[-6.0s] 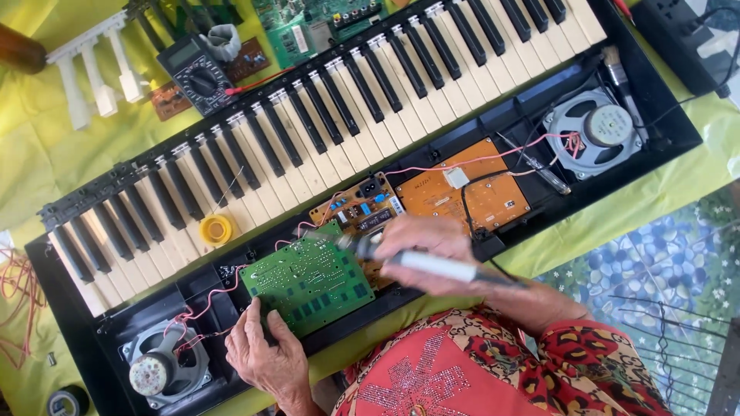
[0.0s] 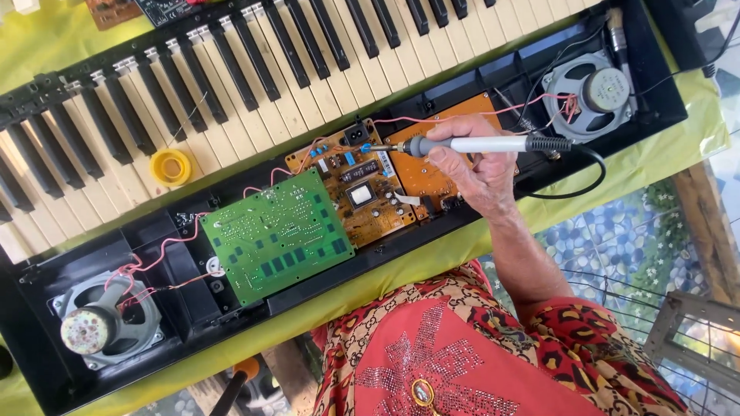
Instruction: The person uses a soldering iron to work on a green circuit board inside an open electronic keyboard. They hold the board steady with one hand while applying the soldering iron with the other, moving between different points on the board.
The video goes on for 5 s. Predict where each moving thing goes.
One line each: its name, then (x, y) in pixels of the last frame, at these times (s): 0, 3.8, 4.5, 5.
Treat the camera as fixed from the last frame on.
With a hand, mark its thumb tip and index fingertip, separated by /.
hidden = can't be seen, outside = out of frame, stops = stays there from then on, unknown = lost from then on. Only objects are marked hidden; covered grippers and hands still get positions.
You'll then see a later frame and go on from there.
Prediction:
white and grey soldering iron: (462, 144) (455, 124) (407, 104) (387, 134)
right hand: (420, 144)/(424, 130) (423, 134)/(425, 110) (373, 117)/(374, 113) (356, 143)/(352, 137)

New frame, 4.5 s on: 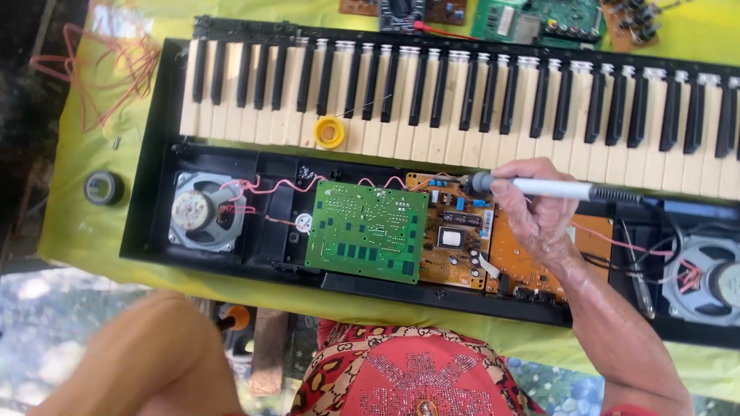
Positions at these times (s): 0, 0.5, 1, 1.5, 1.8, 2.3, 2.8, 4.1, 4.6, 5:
white and grey soldering iron: (528, 186) (499, 200) (489, 197) (498, 196) (498, 196) (506, 197) (508, 208) (532, 205) (528, 196) (533, 198)
left hand: (389, 174)/(415, 144) (431, 168)/(443, 168) (414, 180)/(417, 182) (429, 180)/(421, 179) (428, 181)/(419, 181) (427, 178)/(419, 180) (425, 178)/(413, 177) (421, 174)/(412, 178) stops
right hand: (492, 180)/(494, 177) (468, 192)/(468, 185) (459, 198)/(460, 184) (471, 198)/(474, 180) (465, 201)/(471, 180) (474, 200)/(482, 180) (476, 210)/(482, 190) (497, 203)/(499, 195) (495, 194)/(496, 190) (503, 196)/(501, 190)

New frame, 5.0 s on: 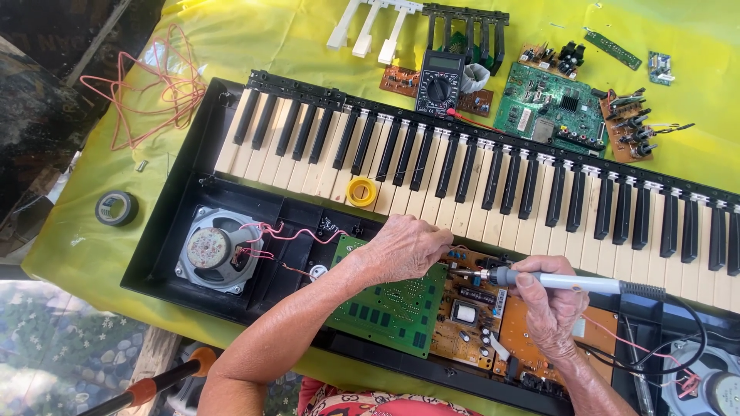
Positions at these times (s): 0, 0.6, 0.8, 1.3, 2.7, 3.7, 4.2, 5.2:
white and grey soldering iron: (553, 281) (549, 280) (549, 281) (547, 283) (500, 346) (532, 301) (525, 296) (517, 282)
right hand: (524, 274)/(520, 268) (520, 274)/(517, 272) (518, 276)/(516, 273) (517, 271)/(518, 271) (458, 322)/(467, 324) (481, 305)/(476, 292) (479, 297)/(474, 283) (479, 293)/(473, 278)

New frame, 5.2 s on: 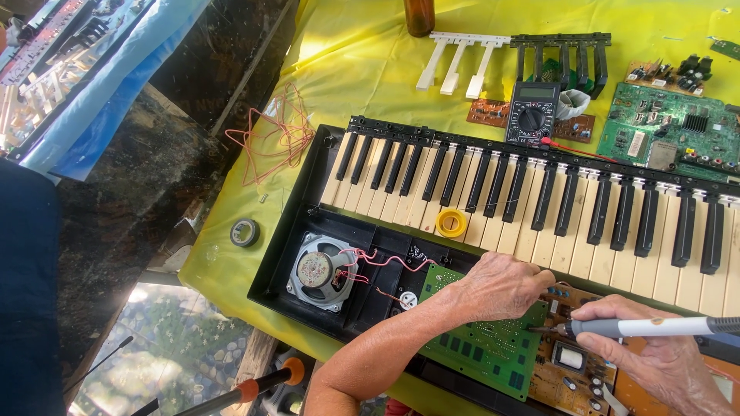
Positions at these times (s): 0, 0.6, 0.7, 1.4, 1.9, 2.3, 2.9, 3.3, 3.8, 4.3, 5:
white and grey soldering iron: (634, 328) (639, 323) (638, 322) (639, 321) (642, 318) (645, 314) (641, 313) (638, 313) (643, 315) (642, 321) (643, 323)
right hand: (583, 336)/(575, 319) (580, 330)/(576, 315) (577, 328)/(575, 313) (575, 320)/(577, 307) (580, 320)/(581, 304) (585, 316)/(588, 297) (582, 314)/(584, 299) (580, 315)/(582, 297) (575, 315)/(582, 297) stops

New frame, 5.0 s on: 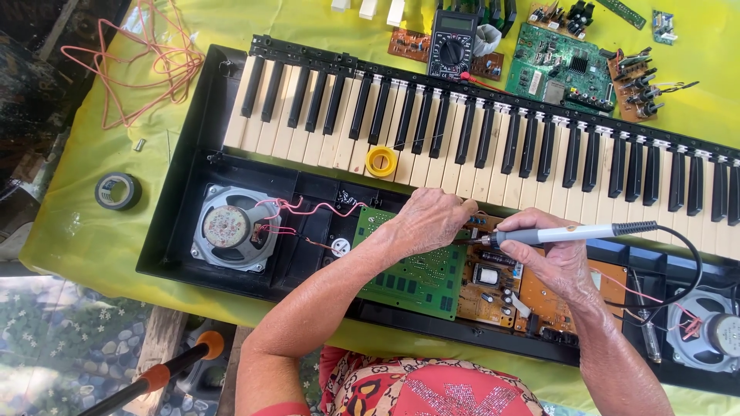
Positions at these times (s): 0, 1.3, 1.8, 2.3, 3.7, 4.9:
white and grey soldering iron: (550, 235) (550, 234) (546, 235) (548, 234) (553, 270) (563, 259)
right hand: (498, 242)/(500, 225) (498, 240)/(500, 227) (494, 242)/(499, 229) (495, 238)/(499, 227) (501, 251)/(498, 260) (510, 232)/(511, 251)

